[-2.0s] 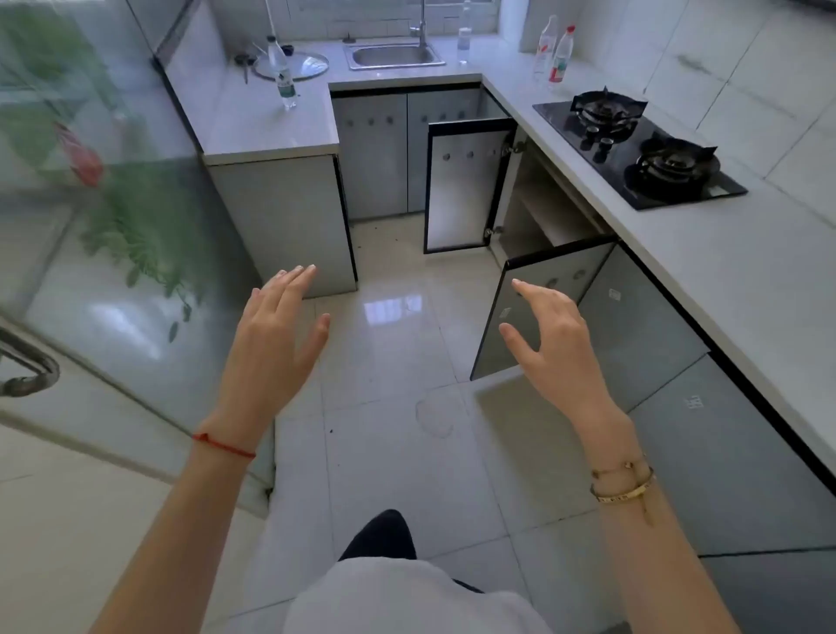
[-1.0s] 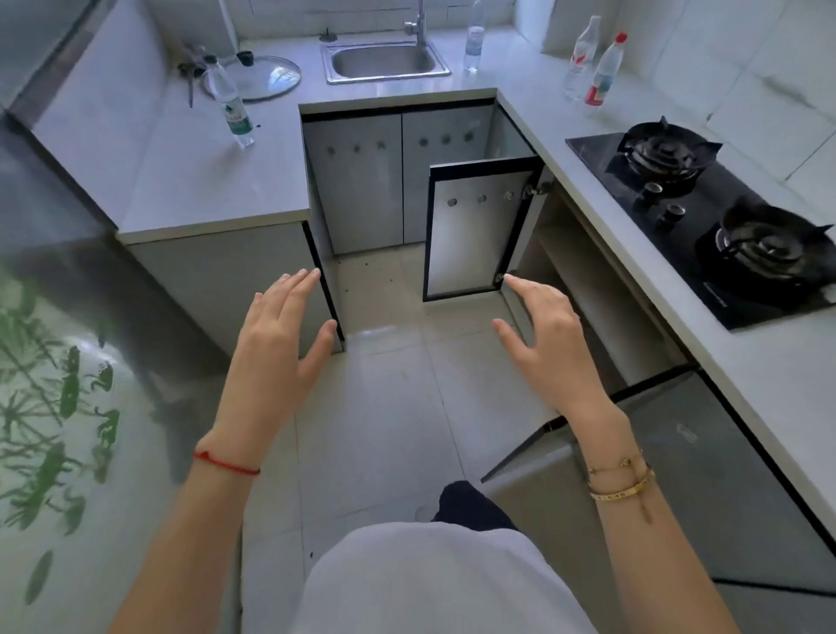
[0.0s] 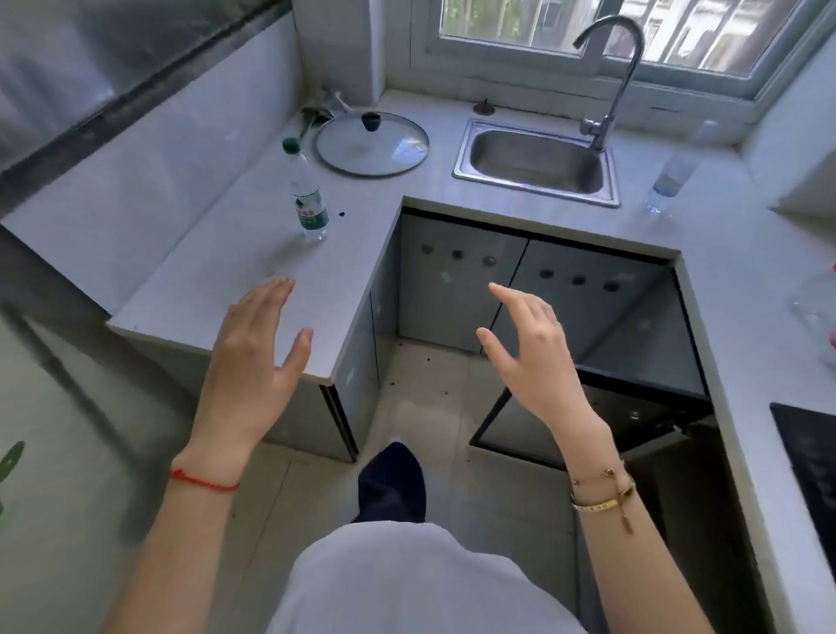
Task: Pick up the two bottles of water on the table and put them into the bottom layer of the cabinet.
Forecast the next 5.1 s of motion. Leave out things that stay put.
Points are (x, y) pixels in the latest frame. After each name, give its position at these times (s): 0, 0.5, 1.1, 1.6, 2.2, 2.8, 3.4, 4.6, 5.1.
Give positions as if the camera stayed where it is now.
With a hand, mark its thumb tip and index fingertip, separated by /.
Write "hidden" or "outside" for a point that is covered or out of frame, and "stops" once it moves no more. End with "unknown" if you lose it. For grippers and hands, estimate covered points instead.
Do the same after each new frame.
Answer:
green-capped water bottle: (306, 193) (306, 193) (306, 193) (315, 196) (445, 155) (574, 118) (601, 108) (609, 169) (639, 297)
water bottle with pale blue cap: (677, 173) (677, 173) (677, 173) (677, 173) (677, 173) (677, 173) (671, 166) (617, 220) (651, 358)
left hand: (304, 330)/(287, 283) (314, 191)/(296, 159) (305, 146)/(285, 118) (312, 156)/(320, 146) (449, 120)/(458, 112) (582, 93)/(594, 81) (607, 93)/(623, 84) (618, 176)/(639, 174) (648, 308)/(679, 311)
right hand: (484, 330)/(495, 287) (437, 182)/(442, 152) (426, 149)/(428, 123) (438, 141)/(442, 118) (532, 144)/(547, 124) (682, 122)/(703, 108) (689, 137)/(695, 132) (635, 233)/(659, 224) (659, 390)/(688, 389)

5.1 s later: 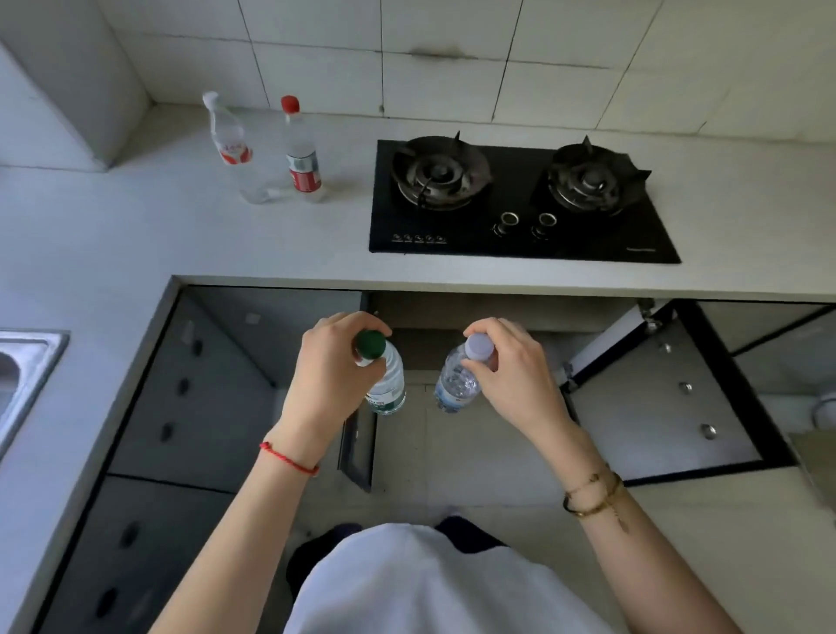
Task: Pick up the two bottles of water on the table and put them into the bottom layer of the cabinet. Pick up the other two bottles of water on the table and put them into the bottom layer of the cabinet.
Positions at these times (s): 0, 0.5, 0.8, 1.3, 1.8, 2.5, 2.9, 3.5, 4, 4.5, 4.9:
green-capped water bottle: (383, 375) (446, 347) (432, 346) (415, 355) (412, 348) stops
water bottle with pale blue cap: (461, 374) (475, 347) (453, 346) (432, 354) (425, 349) (430, 344) stops
left hand: (378, 359)/(386, 330) (445, 336)/(447, 320) (433, 343)/(433, 330) (414, 352)/(416, 343) (412, 344)/(413, 337) (420, 349)/(415, 335) (435, 346)/(431, 328) (405, 348)/(390, 318) (300, 246)/(276, 220) (231, 125)/(209, 97) (221, 95)/(199, 70)
right hand: (467, 361)/(469, 338) (489, 335)/(486, 325) (461, 337)/(458, 329) (437, 350)/(435, 345) (427, 342)/(425, 339) (443, 350)/(444, 341) (479, 342)/(482, 326) (508, 328)/(511, 295) (400, 212)/(400, 182) (305, 112)/(301, 82) (290, 108)/(286, 86)

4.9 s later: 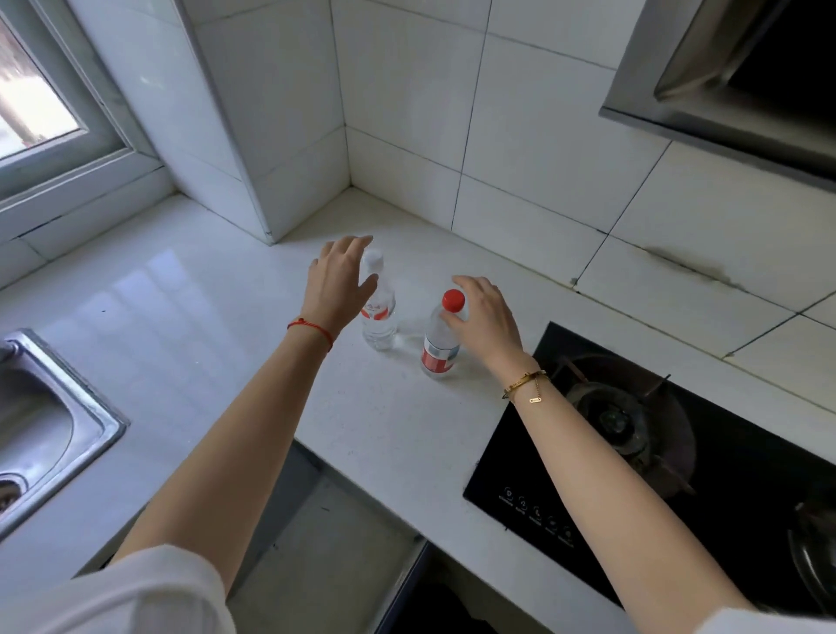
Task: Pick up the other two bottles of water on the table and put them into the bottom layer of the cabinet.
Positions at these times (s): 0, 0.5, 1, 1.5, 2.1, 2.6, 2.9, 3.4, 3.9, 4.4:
white-capped bottle with red label: (378, 305) (378, 311) (431, 393) outside outside outside (515, 597) (516, 576) stops
red-capped water bottle: (443, 336) (446, 342) (514, 429) outside outside outside (536, 609) (533, 588) stops
left hand: (372, 275)/(365, 239) (375, 290)/(375, 269) (436, 401)/(440, 369) outside outside outside (516, 605)/(518, 589) (517, 577)/(517, 569) (519, 601)/(525, 579) outside
right hand: (445, 311)/(456, 279) (451, 321)/(457, 307) (532, 424)/(545, 400) outside outside outside (544, 623)/(552, 611) (539, 598)/(544, 587) (546, 622)/(556, 605) outside

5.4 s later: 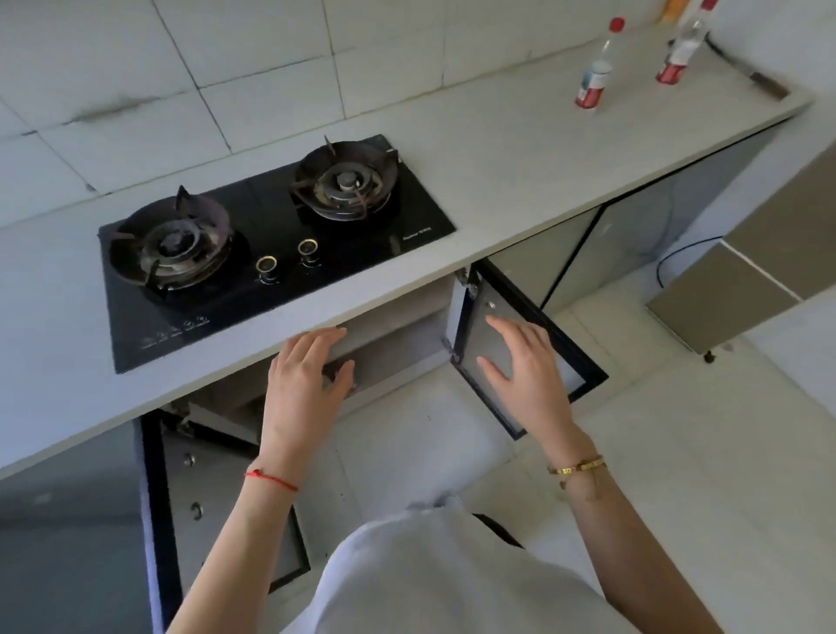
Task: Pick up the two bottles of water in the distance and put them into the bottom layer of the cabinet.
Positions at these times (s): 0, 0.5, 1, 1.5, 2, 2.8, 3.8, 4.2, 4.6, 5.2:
red-capped water bottle: (598, 67) (598, 67) (598, 67) (598, 67) (598, 67) (598, 67) (612, 77) (633, 76) (660, 112) (757, 227)
red-capped water bottle: (684, 46) (684, 46) (684, 46) (684, 46) (684, 46) (684, 46) (690, 55) (684, 56) (681, 82) (722, 170)
left hand: (347, 365)/(339, 333) (559, 331)/(563, 302) (751, 275)/(750, 246) (749, 154)/(748, 131) (705, 47)/(706, 24) (630, 37)/(621, 26) (631, 38)/(630, 30) (657, 37)/(654, 21) (693, 73)/(687, 56) (809, 192)/(801, 177)
right hand: (482, 360)/(491, 320) (687, 378)/(713, 346) outside (827, 168)/outside (775, 47)/(784, 23) (706, 18)/(704, 3) (706, 28)/(704, 14) (707, 22)/(705, 7) (705, 51)/(701, 34) (761, 142)/(752, 128)

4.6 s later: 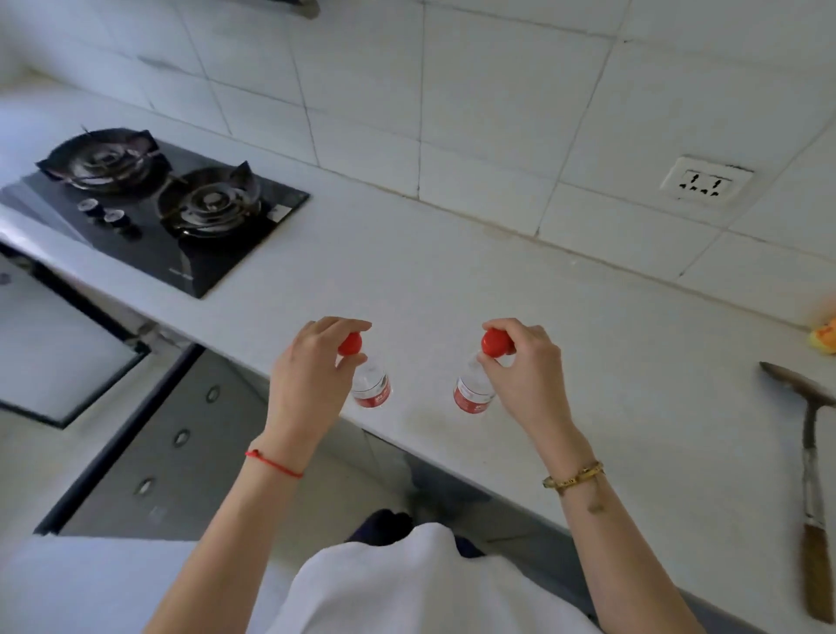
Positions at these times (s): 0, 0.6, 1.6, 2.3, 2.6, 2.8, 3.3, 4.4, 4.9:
red-capped water bottle: (366, 374) outside outside outside outside outside outside (192, 368) (188, 367)
red-capped water bottle: (479, 375) (253, 531) outside outside outside outside (24, 354) (204, 375) (196, 374)
left hand: (358, 354)/(367, 327) outside/(53, 609) outside outside outside outside outside/(6, 328) (199, 363)/(209, 356) (199, 364)/(208, 350)
right hand: (482, 356)/(485, 328) (235, 520)/(221, 483) outside outside outside outside (41, 356)/(49, 344) (219, 373)/(226, 366) (213, 371)/(225, 361)

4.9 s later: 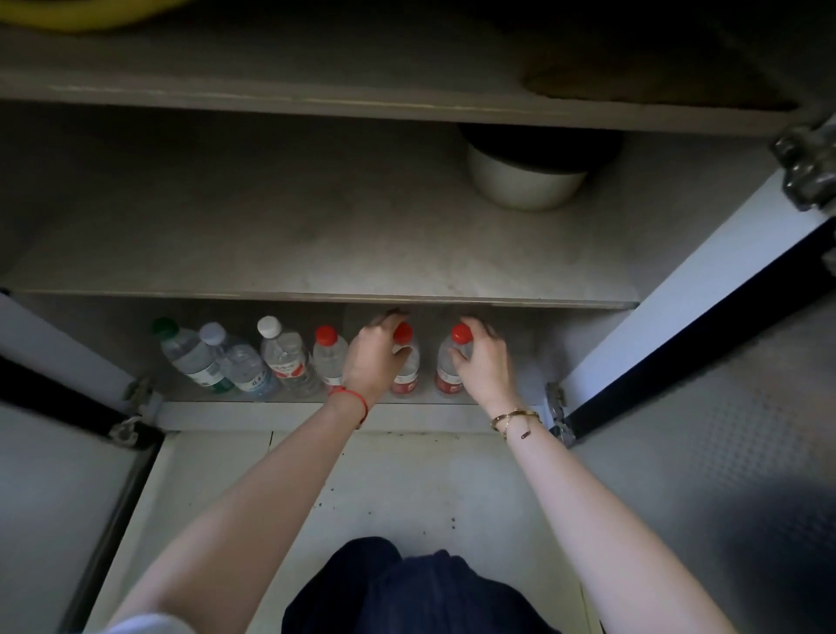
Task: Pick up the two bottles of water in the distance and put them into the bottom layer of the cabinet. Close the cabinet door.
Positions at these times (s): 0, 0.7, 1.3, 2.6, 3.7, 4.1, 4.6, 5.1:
red-capped water bottle: (404, 359) (372, 417) stops
red-capped water bottle: (452, 359) (434, 414) stops
grey cabinet door with black trim: (59, 490) (59, 490) (59, 490) outside outside outside outside outside
left hand: (404, 349)/(407, 314) (263, 467)/(249, 423) outside unknown
right hand: (451, 349)/(461, 322) (388, 415)/(403, 361) outside unknown

